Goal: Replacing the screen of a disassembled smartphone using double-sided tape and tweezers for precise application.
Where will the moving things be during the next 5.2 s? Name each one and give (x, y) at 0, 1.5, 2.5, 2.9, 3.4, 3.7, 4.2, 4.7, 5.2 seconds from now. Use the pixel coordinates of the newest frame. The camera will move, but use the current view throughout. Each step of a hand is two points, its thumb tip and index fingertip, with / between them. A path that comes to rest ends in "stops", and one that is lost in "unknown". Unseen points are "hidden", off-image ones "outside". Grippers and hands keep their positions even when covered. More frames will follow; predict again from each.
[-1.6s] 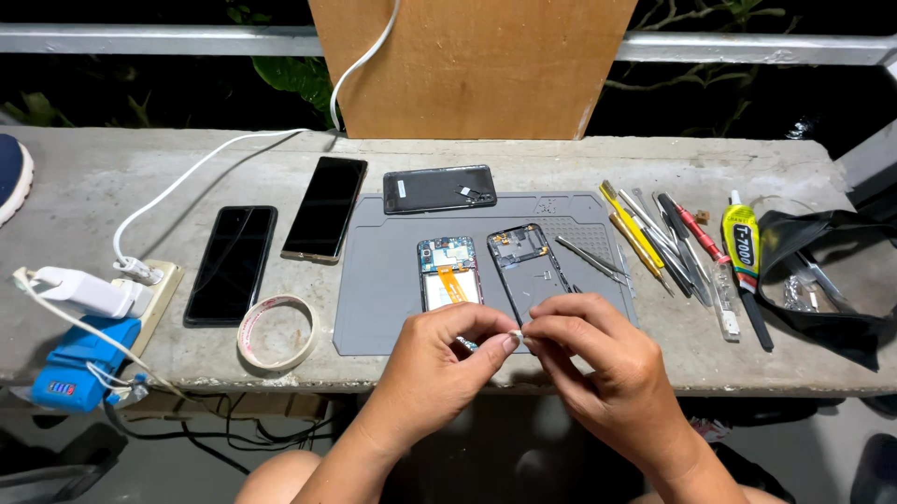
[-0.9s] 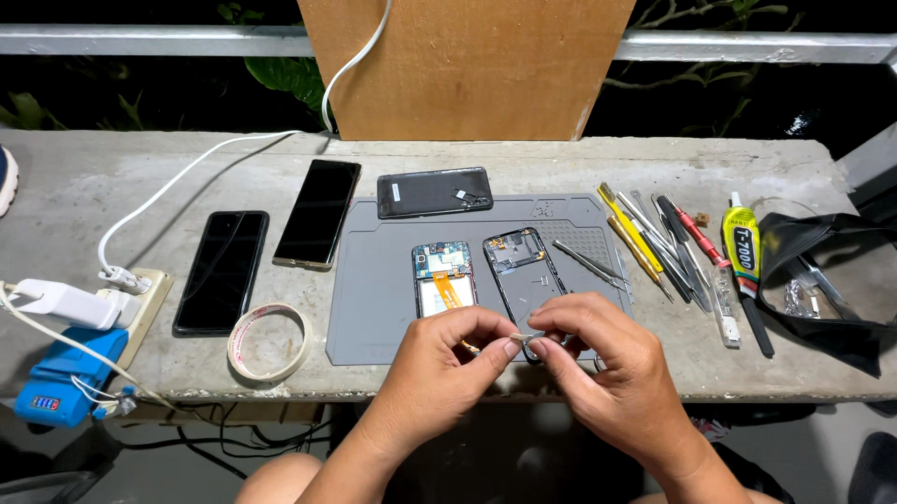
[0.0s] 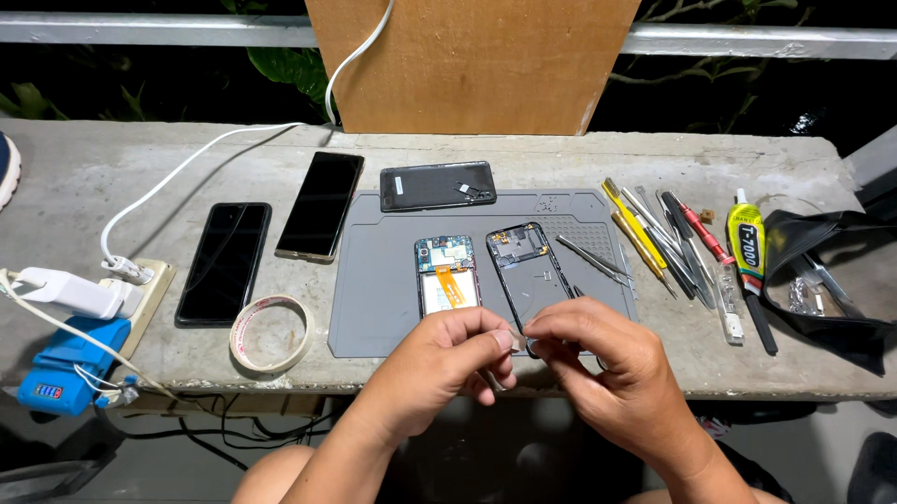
small strip of double-sided tape: (519, 339) (526, 328) (541, 329) (538, 329) (534, 333) (536, 332) (533, 326) (527, 331) (527, 334)
left hand: (511, 340)/(512, 353) (517, 338)/(531, 309) (535, 339)/(534, 331) (536, 339)/(535, 331) (531, 338)/(533, 312) (528, 343)/(523, 313) (533, 342)/(532, 321) (520, 318)/(534, 316) (520, 321)/(529, 321)
right hand: (541, 342)/(528, 335) (546, 336)/(541, 330) (551, 332)/(551, 326) (546, 338)/(543, 334) (546, 339)/(542, 335) (553, 334)/(550, 328) (543, 336)/(540, 330) (539, 340)/(535, 340) (539, 339)/(534, 337)

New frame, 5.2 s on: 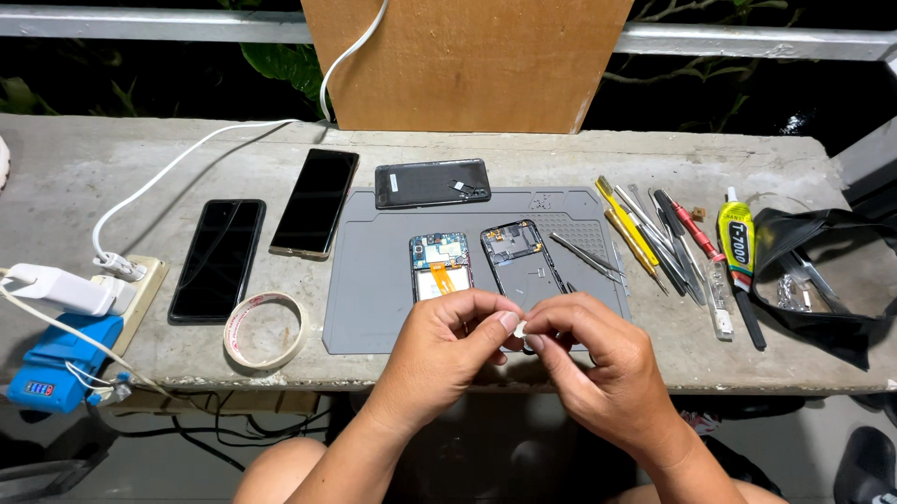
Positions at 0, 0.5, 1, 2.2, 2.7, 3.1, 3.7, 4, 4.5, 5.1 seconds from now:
small strip of double-sided tape: (520, 329) (523, 327) (525, 329) (529, 325) (530, 322) (531, 321) (532, 320) (540, 311) (531, 317) (534, 316)
right hand: (533, 334)/(528, 332) (535, 330)/(532, 326) (537, 331)/(534, 327) (537, 328)/(534, 332) (540, 324)/(534, 327) (547, 322)/(534, 310) (543, 321)/(545, 327) (555, 310)/(553, 306) (538, 323)/(540, 326) (545, 322)/(543, 325)

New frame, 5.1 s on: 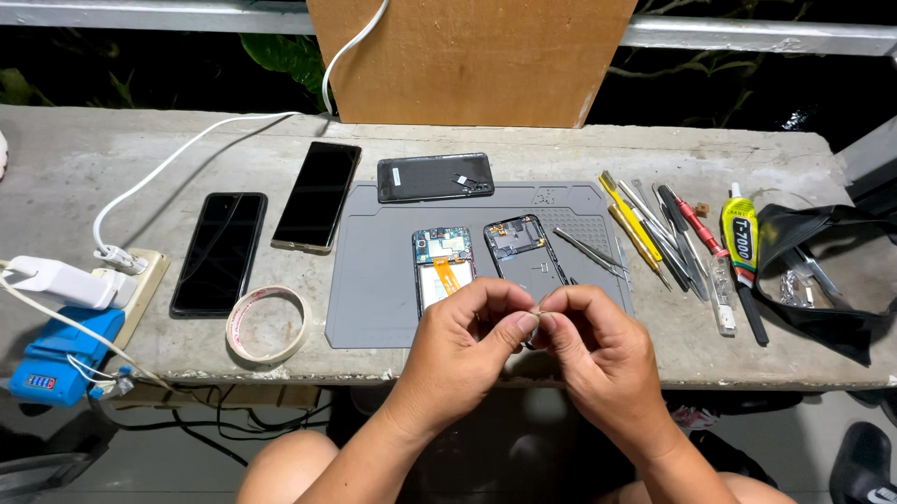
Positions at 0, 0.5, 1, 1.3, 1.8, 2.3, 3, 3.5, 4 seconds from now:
left hand: (533, 318)/(532, 307) (529, 325)/(529, 318) (532, 327)/(531, 321) (532, 327)/(534, 320) (523, 316)/(519, 315) (528, 325)/(524, 324) (532, 323)/(526, 324) (521, 324)/(522, 323) (519, 322)/(520, 314)

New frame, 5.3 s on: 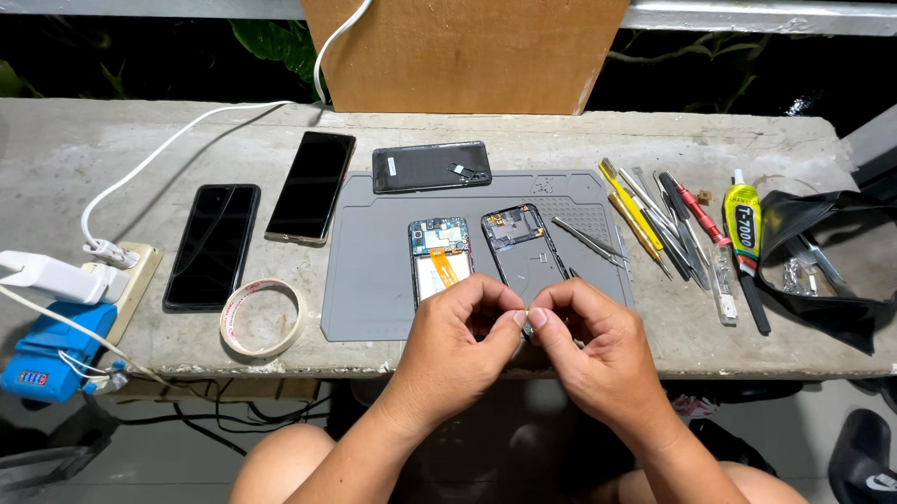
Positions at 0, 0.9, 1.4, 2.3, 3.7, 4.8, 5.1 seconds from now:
small strip of double-sided tape: (527, 312) (526, 310) (526, 308) (507, 304) (472, 293) (478, 297) (477, 308)
left hand: (521, 315)/(520, 315) (518, 312)/(518, 308) (516, 303)/(515, 294) (501, 307)/(501, 316) (452, 283)/(464, 293) (466, 295)/(467, 310) (467, 303)/(469, 320)
right hand: (535, 315)/(536, 325) (534, 311)/(534, 320) (536, 308)/(533, 321) (516, 308)/(518, 314) (489, 294)/(480, 286) (488, 302)/(483, 300) (486, 310)/(483, 296)

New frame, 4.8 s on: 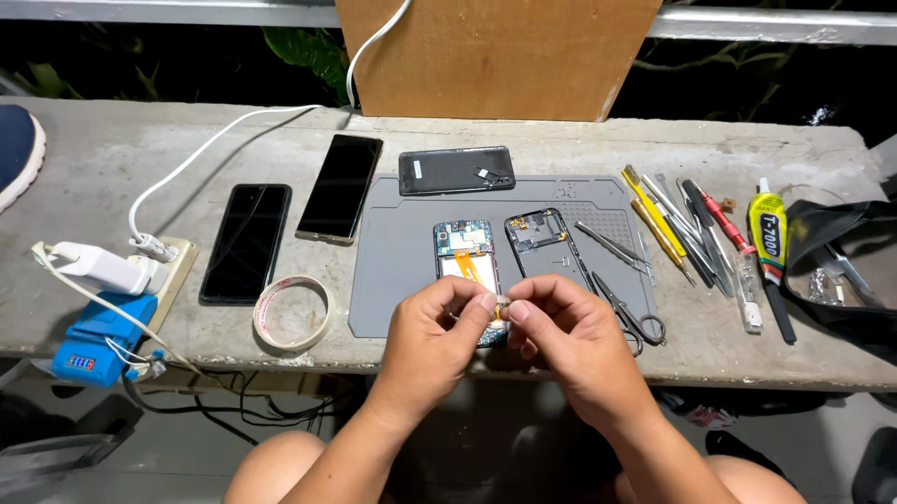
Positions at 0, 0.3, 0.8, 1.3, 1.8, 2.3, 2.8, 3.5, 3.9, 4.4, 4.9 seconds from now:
small strip of double-sided tape: (502, 301) (500, 312) (500, 323) (497, 323) (492, 322) (492, 319) (493, 319) hidden hidden hidden (495, 322)
left hand: (490, 299)/(491, 313) (490, 306)/(492, 323) (488, 316)/(495, 340) (487, 319)/(492, 341) (459, 341)/(486, 325) (464, 344)/(491, 320) (467, 349)/(488, 325) (467, 351)/(491, 319) (473, 349)/(491, 323) stops
right hand: (511, 306)/(506, 303) (510, 314)/(507, 300) (518, 328)/(515, 318) (513, 323)/(510, 319) (513, 324)/(507, 322) (514, 323)/(504, 321) (517, 332)/(503, 318) (522, 333)/(512, 322) (522, 334)/(514, 327) (540, 337)/(501, 319) (525, 348)/(502, 331)

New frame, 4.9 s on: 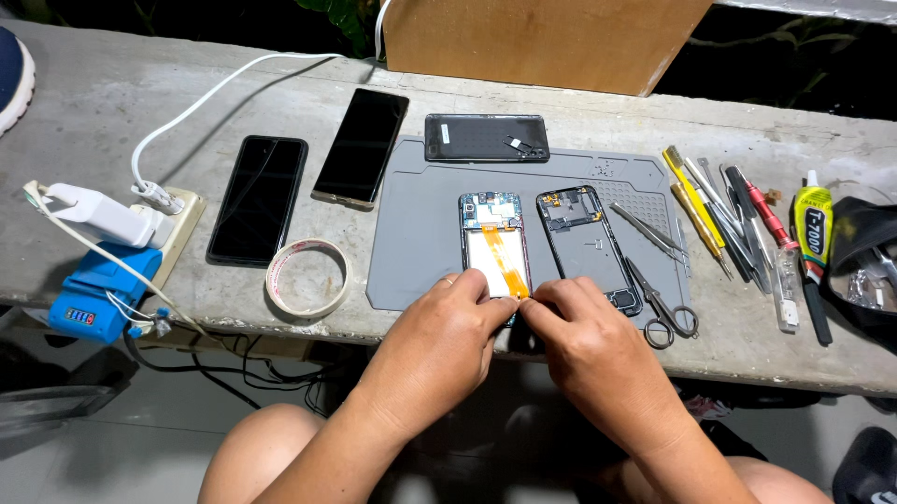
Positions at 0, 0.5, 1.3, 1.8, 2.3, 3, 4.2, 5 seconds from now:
left hand: (486, 327)/(514, 306) (482, 326)/(497, 316) (549, 387)/(576, 381) unknown
right hand: (547, 330)/(525, 311) (577, 310)/(544, 292) (574, 317)/(540, 278) (620, 298)/(597, 283) (665, 347)/(636, 327) (677, 414)/(658, 400) (610, 254)/(594, 235) (604, 244)/(606, 222)

